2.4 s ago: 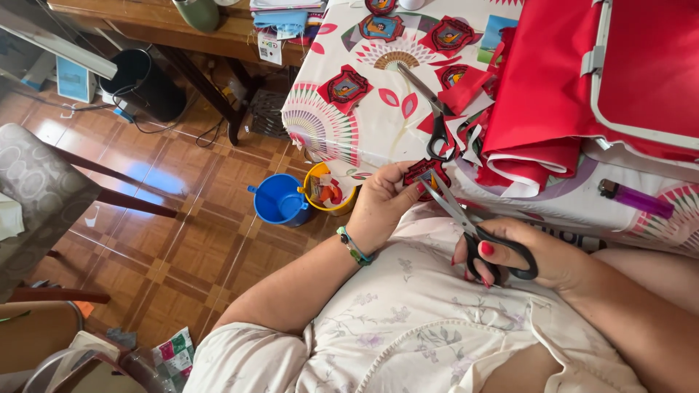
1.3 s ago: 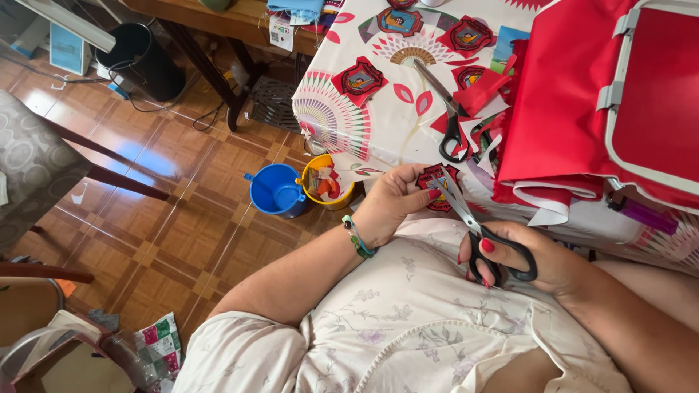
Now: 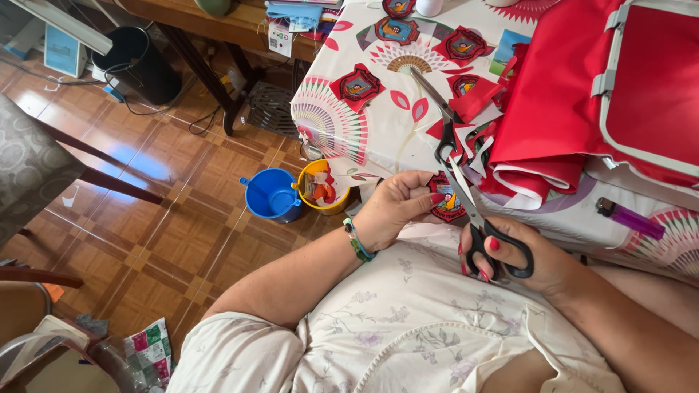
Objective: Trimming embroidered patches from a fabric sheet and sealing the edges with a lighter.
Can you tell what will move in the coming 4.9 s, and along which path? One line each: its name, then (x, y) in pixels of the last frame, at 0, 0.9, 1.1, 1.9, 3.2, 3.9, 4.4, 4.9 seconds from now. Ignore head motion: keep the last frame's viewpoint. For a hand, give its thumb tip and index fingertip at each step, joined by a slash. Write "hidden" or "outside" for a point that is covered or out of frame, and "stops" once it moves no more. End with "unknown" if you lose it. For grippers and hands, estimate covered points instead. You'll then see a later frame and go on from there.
red embroidered shield patch: (447, 196) (443, 202) (447, 200) (447, 200) (442, 186) (448, 198) (446, 201) (390, 151)
left hand: (444, 198)/(449, 185) (433, 198)/(434, 184) (431, 198)/(431, 186) (432, 199)/(427, 189) (430, 191)/(416, 171) (429, 195)/(434, 190) (429, 197)/(431, 195) (375, 155)/(369, 150)
right hand: (484, 240)/(459, 246) (457, 260)/(453, 250) (461, 256)/(456, 256) (484, 251)/(469, 258) (471, 263)/(486, 228) (477, 241)/(499, 231) (468, 249)/(493, 231) (476, 265)/(472, 256)

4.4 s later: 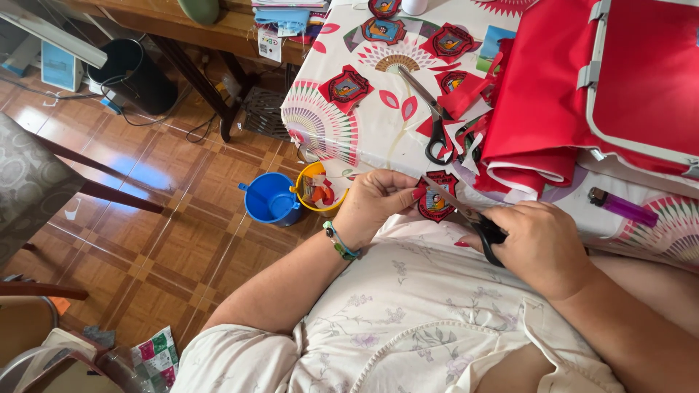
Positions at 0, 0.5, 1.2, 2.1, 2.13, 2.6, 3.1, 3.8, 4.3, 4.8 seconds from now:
red embroidered shield patch: (437, 195) (379, 148) (397, 161) (400, 165) (400, 165) (401, 166) (402, 166) (402, 166) stops
left hand: (420, 192)/(422, 190) (363, 153)/(357, 149) (378, 161)/(379, 158) (382, 164)/(383, 162) (382, 164)/(383, 162) (383, 164)/(384, 162) (383, 163)/(386, 162) (385, 165)/(387, 164) stops
right hand: (462, 242)/(485, 223) (470, 258)/(467, 249) (464, 246)/(472, 253) (464, 244)/(471, 251) (464, 244)/(471, 251) (464, 245)/(472, 253) stops

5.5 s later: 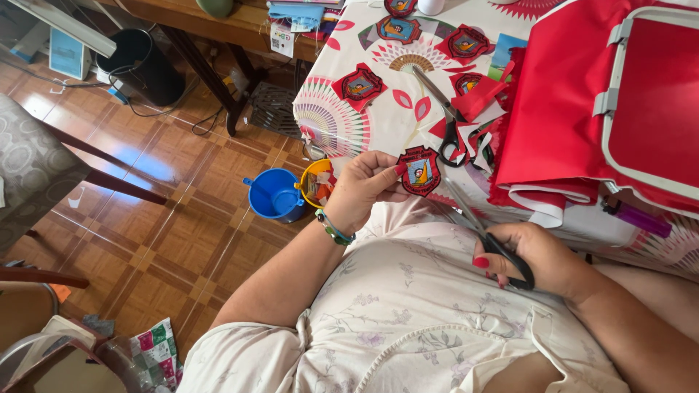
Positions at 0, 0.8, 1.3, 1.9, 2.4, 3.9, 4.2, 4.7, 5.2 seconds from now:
red embroidered shield patch: (419, 171) (428, 176) (427, 172) (421, 168) (388, 175) (397, 170) (395, 192) (459, 165) (467, 181)
black-handled scissors: (484, 234) (475, 241) (477, 239) (482, 238) (483, 237) (550, 242) (568, 252) outside outside
left hand: (399, 170)/(399, 169) (410, 173)/(408, 173) (409, 172)/(407, 172) (401, 169)/(400, 163) (392, 169)/(419, 155) (403, 172)/(441, 155) (408, 191)/(432, 188) (472, 164)/(495, 164) (478, 176)/(490, 185)
right hand: (473, 260)/(482, 264) (468, 262)/(474, 274) (471, 260)/(474, 270) (479, 262)/(475, 268) (477, 263)/(473, 266) (530, 296)/(532, 235) (585, 291)/(543, 246) outside outside

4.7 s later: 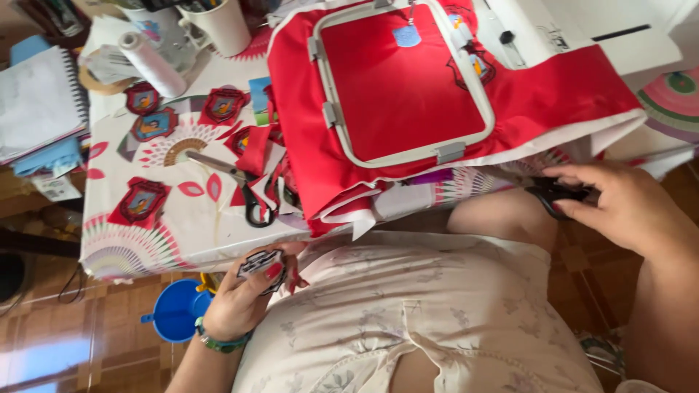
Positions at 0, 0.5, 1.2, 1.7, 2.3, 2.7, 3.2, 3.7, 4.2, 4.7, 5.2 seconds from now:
red embroidered shield patch: (262, 271) (287, 272) (284, 263) (269, 232) (271, 266) (278, 272) (282, 274) (285, 273) stops
black-handled scissors: (543, 188) (564, 188) (570, 202) hidden hidden hidden hidden hidden hidden hidden hidden
purple lighter: (428, 178) (428, 178) (415, 230) (312, 360) (293, 309) (306, 317) (307, 308) (308, 305) (308, 305) (303, 310) (299, 307)
left hand: (270, 267)/(300, 247) (289, 266)/(314, 259) (275, 252)/(302, 242) (270, 238)/(264, 236) (270, 266)/(265, 253) (276, 270)/(275, 256) (281, 271)/(279, 258) (284, 271)/(282, 258) (289, 273)/(288, 260) stops
right hand: (560, 207)/(546, 174) (587, 172)/(584, 164) (441, 234)/(438, 216) (384, 259)/(368, 276) (323, 245)/(322, 264) (327, 264)/(317, 268) (327, 259)/(314, 257) (325, 255)/(313, 258) (327, 256)/(316, 258) (325, 254)/(319, 263) (327, 243)/(318, 255)

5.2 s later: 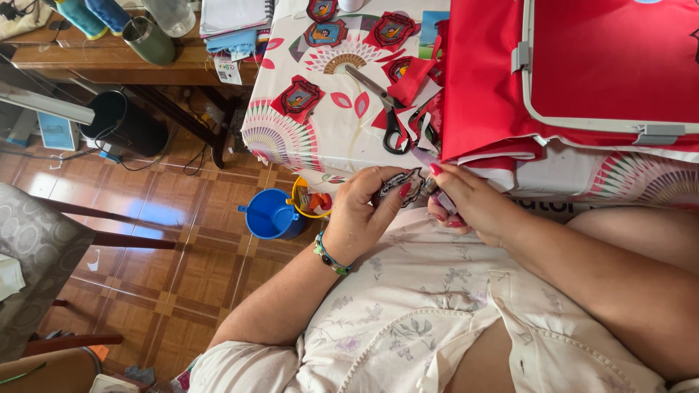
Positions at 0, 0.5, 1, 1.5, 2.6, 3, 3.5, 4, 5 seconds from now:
red embroidered shield patch: (404, 187) (404, 186) (392, 171) (400, 171) (411, 180) (397, 171) (409, 187) (422, 186) (426, 192)
purple lighter: (443, 200) (452, 185) (448, 198) (441, 207) (438, 212) (444, 201) (467, 181) (486, 185) (466, 183)
left hand: (405, 186)/(407, 171) (399, 182)/(403, 180) (395, 181)/(387, 172) (386, 177)/(394, 183) (396, 183)/(405, 179) (379, 177)/(389, 179) (394, 187)/(403, 191) (381, 184)/(405, 163) (418, 210)/(410, 203)
right hand: (439, 171)/(423, 182) (419, 198)/(429, 186) (448, 164)/(425, 192) (433, 184)/(420, 187) (427, 187)/(423, 212) (447, 168)/(425, 196) (441, 200)/(439, 173) (447, 193)/(455, 182) (434, 190)/(444, 190)

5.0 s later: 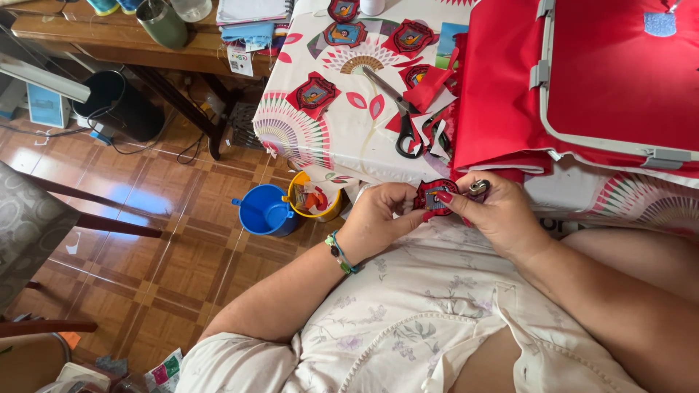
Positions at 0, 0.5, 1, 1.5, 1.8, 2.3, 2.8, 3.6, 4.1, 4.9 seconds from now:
red embroidered shield patch: (437, 198) (435, 196) (428, 195) (413, 177) (414, 177) (415, 177) (416, 179) (417, 182) (416, 182) (422, 176)
purple lighter: (476, 191) (475, 197) (485, 189) (462, 209) (454, 213) (453, 218) (446, 217) (449, 214) (451, 212) (456, 206)
left hand: (428, 214)/(420, 206) (432, 212)/(431, 200) (427, 196)/(429, 186) (409, 176)/(404, 180) (408, 176)/(403, 179) (409, 176)/(404, 179) (412, 179)/(408, 180) (416, 180)/(410, 183) (415, 182)/(410, 183) (410, 184)/(399, 187)
right hand: (444, 196)/(454, 197) (439, 211)/(449, 200) (446, 198)/(452, 193) (458, 178)/(444, 202) (449, 193)/(432, 198) (447, 197)/(432, 201) (439, 197)/(422, 186) (444, 188)/(433, 173) (446, 193)/(434, 186) (451, 178)/(440, 205)

